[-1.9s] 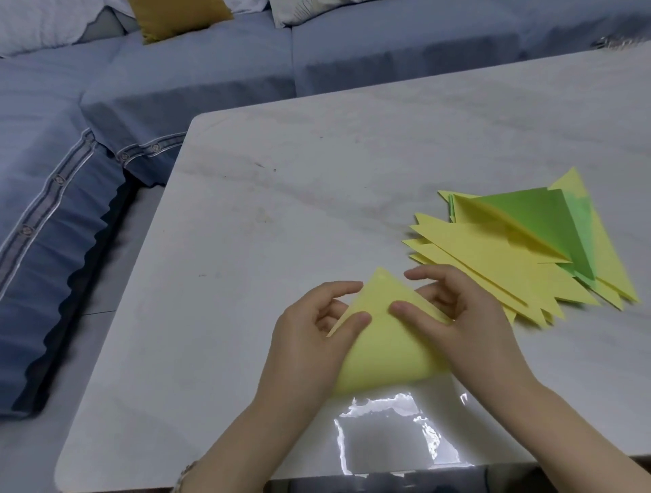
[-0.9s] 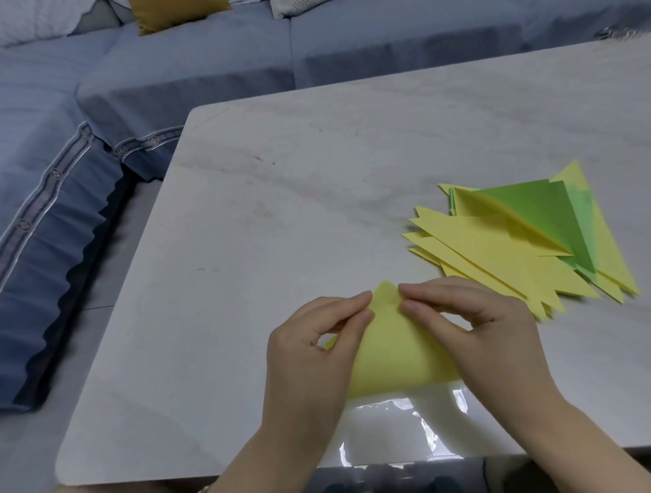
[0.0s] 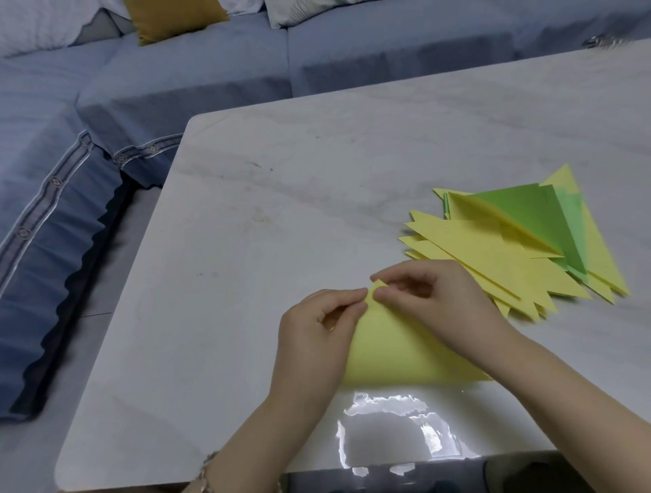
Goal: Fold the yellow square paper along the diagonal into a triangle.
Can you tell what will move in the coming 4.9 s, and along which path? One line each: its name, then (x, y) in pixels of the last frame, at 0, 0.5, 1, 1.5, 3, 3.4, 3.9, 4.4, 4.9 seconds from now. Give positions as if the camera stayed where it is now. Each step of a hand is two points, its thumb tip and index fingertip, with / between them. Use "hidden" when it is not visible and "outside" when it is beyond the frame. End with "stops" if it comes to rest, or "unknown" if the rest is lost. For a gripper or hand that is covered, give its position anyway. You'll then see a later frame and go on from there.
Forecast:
large yellow folded paper triangle: (392, 346) (364, 320) (372, 324) (352, 323) (367, 314) (368, 322) (359, 319) (332, 280) (322, 282)
left hand: (366, 302)/(380, 294) (339, 280)/(345, 271) (358, 324)/(370, 314) (351, 368)/(363, 356) (347, 336)/(344, 312) (348, 337)/(344, 311) (345, 338)/(316, 278) (305, 287)/(298, 257) (354, 363)/(338, 312)
right hand: (369, 292)/(367, 284) (351, 272)/(344, 276) (354, 273)/(349, 277) (353, 273)/(347, 278) (362, 366)/(364, 354) (440, 374)/(444, 351) (440, 337)/(439, 307) (393, 319)/(384, 302) (334, 340)/(344, 302)

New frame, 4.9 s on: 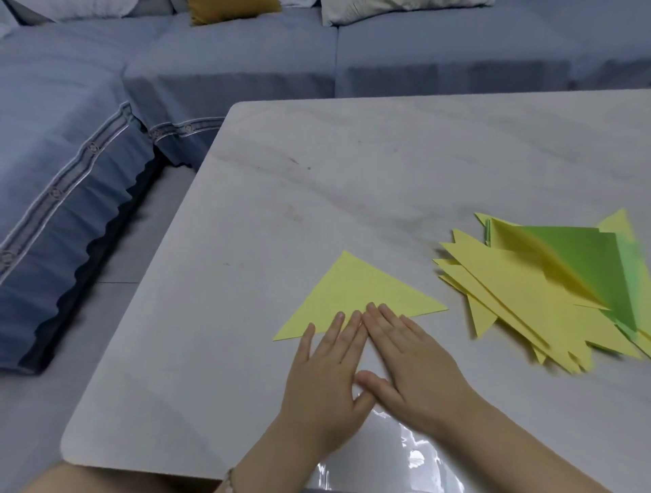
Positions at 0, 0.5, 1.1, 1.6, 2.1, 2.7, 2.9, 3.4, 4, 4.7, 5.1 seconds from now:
large yellow folded paper triangle: (352, 295) (353, 297) (326, 262) (290, 251) stops
small yellow folded paper triangle: hidden hidden (499, 266) (470, 266) (382, 319) (381, 330) (381, 329) (351, 278) (291, 228) (322, 216) (322, 216)
small yellow folded paper triangle: hidden hidden hidden hidden (502, 299) (502, 299) (502, 299) (502, 299) (475, 292) (381, 309) (380, 315)
left hand: (372, 383)/(362, 327) (316, 358)/(296, 337) (284, 285)/(276, 292) (356, 292)/(355, 249) (387, 395)/(365, 342) (322, 405)/(312, 365) (342, 347)/(328, 322) (312, 296)/(313, 297) (263, 264)/(286, 243) (385, 368)/(368, 335) (344, 362)/(331, 334)
right hand: (357, 356)/(369, 317) (423, 344)/(441, 311) (504, 306)/(511, 277) (503, 304)/(489, 275) (381, 375)/(379, 337) (438, 377)/(445, 342) (437, 375)/(443, 343) (461, 355)/(446, 333) (494, 317)/(480, 295) (385, 340)/(373, 324) (417, 366)/(422, 348)

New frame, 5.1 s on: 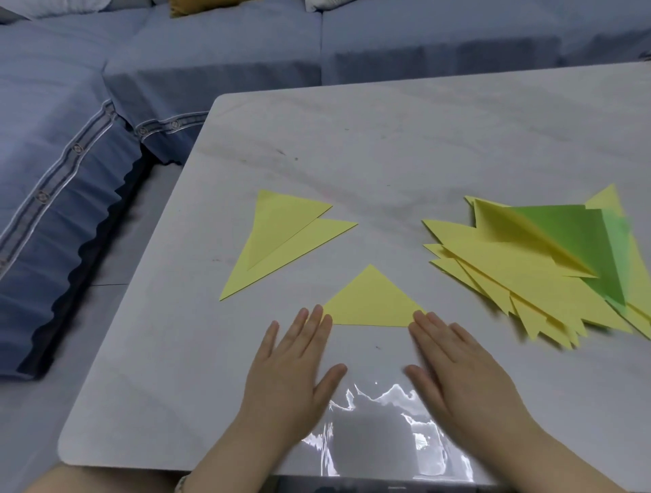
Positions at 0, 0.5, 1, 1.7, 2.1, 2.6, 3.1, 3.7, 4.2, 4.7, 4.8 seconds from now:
small yellow folded paper triangle: (371, 303) (376, 305) (380, 298) (279, 223) (245, 205) stops
small yellow folded paper triangle: hidden hidden hidden (476, 249) (411, 297) (387, 304) (386, 314) (386, 315) (281, 240) (276, 201) (276, 236)
left hand: (336, 351)/(323, 324) (337, 317)/(321, 317) (336, 297)/(327, 311) (293, 270)/(292, 250) (337, 307)/(342, 275) (385, 373)/(372, 338) (352, 382)/(347, 364) (364, 341)/(351, 298) (247, 238)/(247, 239) (246, 217)/(242, 210) (240, 241)/(238, 216)
right hand: (409, 351)/(414, 333) (433, 349)/(444, 335) (445, 358)/(447, 335) (481, 285)/(500, 251) (426, 305)/(405, 288) (377, 353)/(377, 326) (439, 351)/(447, 314) (436, 343)/(445, 322) (432, 337)/(428, 304) (430, 329)/(422, 305) (424, 325)/(415, 302)

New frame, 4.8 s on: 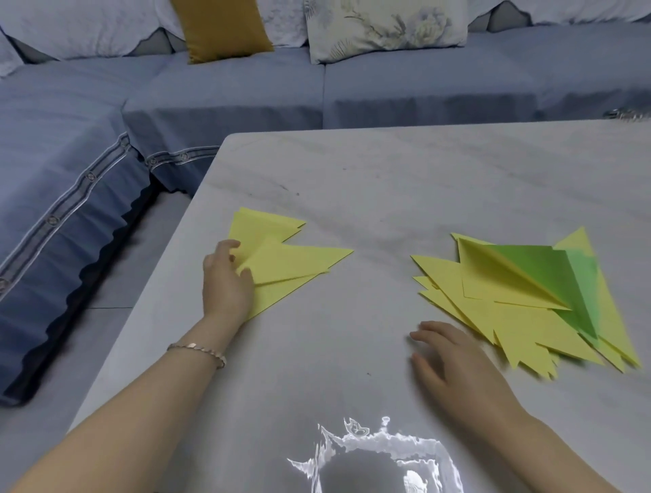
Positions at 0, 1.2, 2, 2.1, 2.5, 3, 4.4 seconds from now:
small yellow folded paper triangle: hidden (371, 338) (371, 340) (373, 339) (373, 339) (371, 340) (287, 263)
left hand: (243, 268)/(243, 245) (367, 381)/(364, 359) (342, 384)/(322, 375) (349, 380)/(327, 374) (360, 392)/(348, 381) (337, 348)/(310, 321) (244, 283)/(254, 265)
right hand: (413, 352)/(405, 330) (403, 361)/(394, 349) (427, 397)/(422, 375) (427, 392)/(424, 374) (429, 392)/(426, 381) (427, 394)/(421, 383) (483, 316)/(477, 299)

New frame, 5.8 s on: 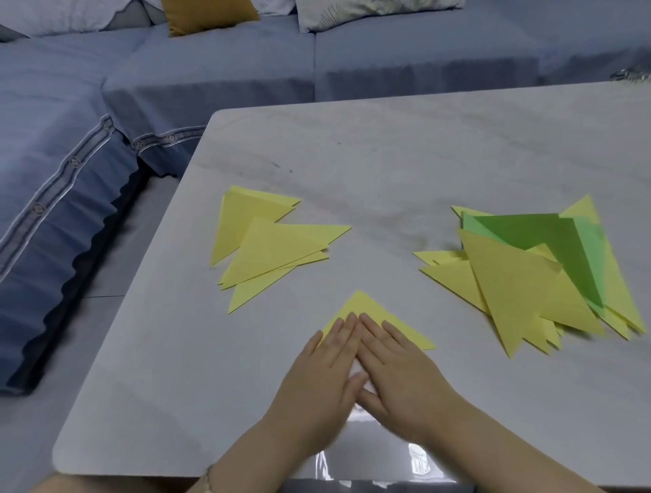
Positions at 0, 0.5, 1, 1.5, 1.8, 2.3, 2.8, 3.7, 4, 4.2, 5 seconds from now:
small yellow folded paper triangle: (364, 316) (362, 332) (369, 333) (375, 328) (281, 218) (280, 245) (272, 250) stops
small yellow folded paper triangle: hidden hidden hidden hidden hidden (491, 269) (378, 291) (354, 325) (353, 325) (354, 324) (259, 226)
left hand: (360, 357)/(355, 326) (344, 402)/(329, 351) (300, 350)/(290, 338) (332, 316)/(329, 330) (239, 233)/(249, 239) (286, 270)/(281, 246) (325, 309)/(321, 261) (315, 392)/(310, 363) (283, 360)/(282, 366) (323, 338)/(294, 309) (236, 241)/(227, 225)
right hand: (345, 371)/(348, 334) (414, 391)/(428, 329) (413, 390)/(430, 330) (416, 352)/(424, 333) (427, 345)/(423, 330) (485, 305)/(504, 271) (428, 299)/(396, 278) (420, 354)/(418, 333) (425, 344)/(425, 333) (423, 337)/(424, 336) (454, 316)/(452, 298)

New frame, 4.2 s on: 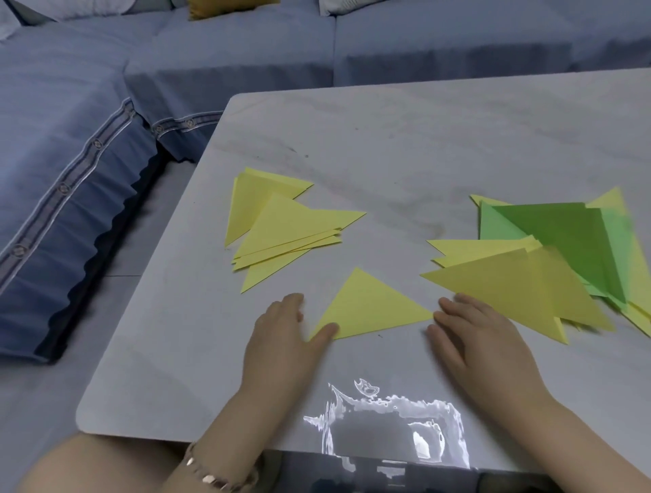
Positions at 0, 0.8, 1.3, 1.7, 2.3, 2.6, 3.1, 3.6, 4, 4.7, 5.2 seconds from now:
small yellow folded paper triangle: (365, 307) (274, 208) (271, 205) (271, 205) (271, 205) (271, 205) (271, 205) (271, 205) (271, 205) hidden hidden
small yellow folded paper triangle: hidden (480, 272) (471, 270) (441, 277) (346, 286) (352, 294) (352, 295) (355, 294) (357, 297) (267, 212) (269, 209)
darker yellow folded paper triangle: hidden hidden hidden hidden (508, 288) (501, 287) (501, 287) (501, 287) (501, 287) (501, 287) (488, 280)
pale yellow folded paper triangle: hidden hidden hidden hidden (416, 270) (482, 299) stops
left hand: (334, 320)/(306, 291) (251, 223)/(243, 206) (336, 274)/(342, 264) (416, 279)/(411, 271) (297, 294)/(300, 290) (306, 307)/(311, 292) (328, 346)/(325, 322) (296, 301)/(290, 308) (330, 301)/(318, 297) (300, 241)/(295, 218) (365, 263)/(359, 224)
right hand: (434, 324)/(436, 324) (467, 304)/(467, 287) (489, 299)/(488, 290) (474, 298)/(457, 281) (402, 301)/(403, 259) (349, 336)/(351, 319) (389, 342)/(396, 315) (407, 344)/(421, 317) (412, 334)/(422, 318) (421, 338)/(419, 321) (509, 279)/(513, 260)

